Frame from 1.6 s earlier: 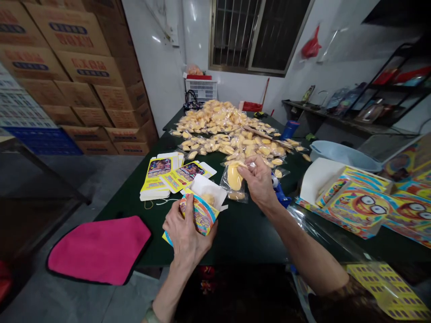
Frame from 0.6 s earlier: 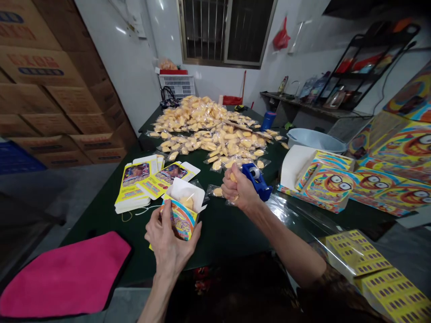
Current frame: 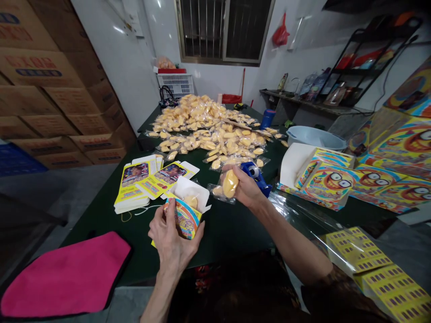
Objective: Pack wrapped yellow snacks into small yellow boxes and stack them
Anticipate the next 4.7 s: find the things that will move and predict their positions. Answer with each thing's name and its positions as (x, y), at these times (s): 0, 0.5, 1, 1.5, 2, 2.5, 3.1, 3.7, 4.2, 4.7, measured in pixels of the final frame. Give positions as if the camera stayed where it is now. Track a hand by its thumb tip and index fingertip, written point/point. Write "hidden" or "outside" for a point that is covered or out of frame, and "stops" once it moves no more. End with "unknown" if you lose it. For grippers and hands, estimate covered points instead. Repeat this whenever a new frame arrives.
small yellow snack box: (185, 214) (189, 213) (187, 211) (182, 210) (160, 226) (163, 227) (195, 210) (207, 207) (189, 206) (197, 202)
wrapped yellow snack: (230, 183) (227, 190) (262, 187) hidden hidden hidden hidden hidden hidden hidden
wrapped yellow snack: (218, 191) (218, 191) (218, 191) (218, 191) (218, 191) (221, 185) (235, 169) hidden hidden hidden
wrapped yellow snack: hidden hidden hidden hidden (195, 193) (217, 185) (234, 168) hidden hidden hidden
wrapped yellow snack: hidden hidden hidden hidden hidden hidden hidden (226, 166) (223, 161) (209, 165)
left hand: (199, 220)/(172, 199) (203, 221)/(177, 199) (201, 216)/(176, 195) (196, 213)/(168, 192) (179, 230)/(136, 216) (183, 233)/(141, 218) (203, 219)/(183, 197) (213, 215)/(197, 195) (203, 212)/(171, 195) (206, 211)/(181, 191)
right hand: (231, 163)/(225, 169) (227, 179)/(225, 177) (257, 169)/(256, 177) unknown

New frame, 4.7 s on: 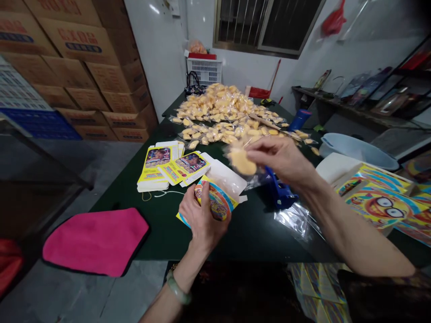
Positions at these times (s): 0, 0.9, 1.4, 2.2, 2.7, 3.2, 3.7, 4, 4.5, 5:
small yellow snack box: (218, 197) (211, 199) (199, 212) (215, 211) (214, 213) (215, 212) (215, 212) (216, 214) (215, 208) (214, 207)
left hand: (225, 207)/(205, 183) (226, 206)/(193, 189) (185, 209)/(170, 192) (193, 200)/(191, 199) (193, 206)/(203, 201) (206, 205)/(206, 200) (201, 212)/(208, 208) (210, 220)/(209, 214) (211, 208)/(206, 202) (211, 208)/(205, 202)
right hand: (245, 153)/(245, 156) (222, 188)/(219, 190) (215, 220)/(198, 204) (229, 201)/(228, 192) (237, 199)/(227, 198) (234, 197)/(228, 195) (233, 211)/(229, 207) (232, 216)/(228, 212) (293, 189)/(295, 194) (294, 190)/(299, 196)

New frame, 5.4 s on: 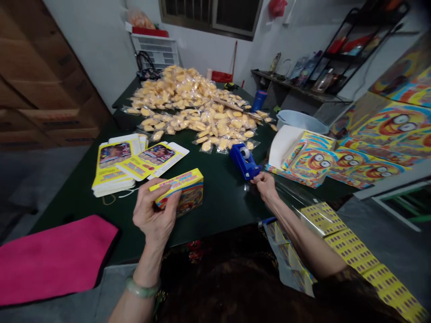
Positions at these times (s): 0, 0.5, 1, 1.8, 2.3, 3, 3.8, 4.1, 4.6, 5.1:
small yellow snack box: (182, 190) (183, 191) (177, 191) (180, 187) (184, 186) (182, 199) (290, 152) (326, 146) (394, 108) (364, 122)
left hand: (178, 191)/(171, 187) (179, 190)/(171, 188) (180, 194)/(170, 186) (178, 193)/(183, 181) (178, 189)/(184, 182) (183, 185)/(180, 177) (204, 188)/(198, 178) (212, 191)/(212, 186) (310, 156)/(325, 143) (304, 168)/(319, 154)
right hand: (252, 174)/(259, 180) (200, 196)/(203, 206) (182, 194)/(187, 207) (178, 192)/(185, 203) (178, 191)/(183, 201) (176, 225)/(180, 226) (308, 153)/(315, 145) (337, 139)/(341, 130) (420, 108)/outside (381, 115)/(378, 106)

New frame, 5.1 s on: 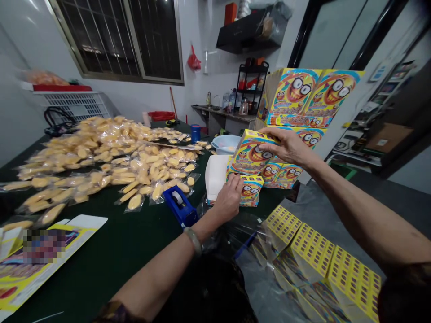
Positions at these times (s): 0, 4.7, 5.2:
right hand: (258, 147)/(256, 139) (207, 230)/(203, 224) (199, 225)/(201, 218)

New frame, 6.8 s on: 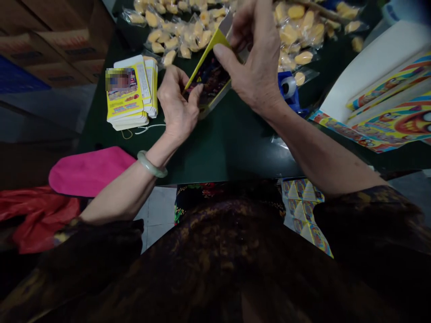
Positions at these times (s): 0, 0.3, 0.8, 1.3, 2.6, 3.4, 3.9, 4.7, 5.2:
small yellow snack box: (211, 72) (209, 85) (203, 74) (212, 65) (209, 122) (198, 128) (193, 135) (197, 129) (207, 123)
left hand: (197, 88)/(186, 88) (204, 103)/(192, 112) (220, 136)/(221, 113) unknown

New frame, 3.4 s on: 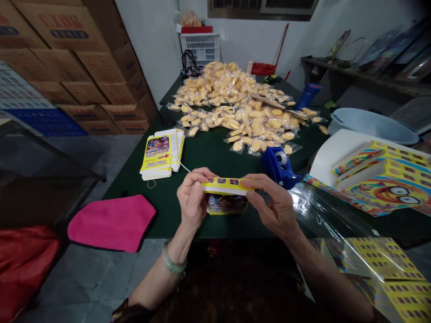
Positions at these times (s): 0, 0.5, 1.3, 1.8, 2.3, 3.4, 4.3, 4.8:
small yellow snack box: (226, 195) (223, 200) (224, 194) (229, 188) (228, 186) (238, 186) stops
left hand: (204, 185)/(208, 185) (209, 186)/(215, 185) (226, 195)/(223, 187) (228, 190)/(224, 186) (228, 188)/(222, 184) (240, 190)/(235, 188) (243, 189)/(232, 184) (243, 188)/(232, 183)
right hand: (249, 193)/(241, 186) (245, 201)/(237, 194) (241, 196)/(236, 187) (296, 171)/(295, 175) (291, 171)/(293, 173) unknown

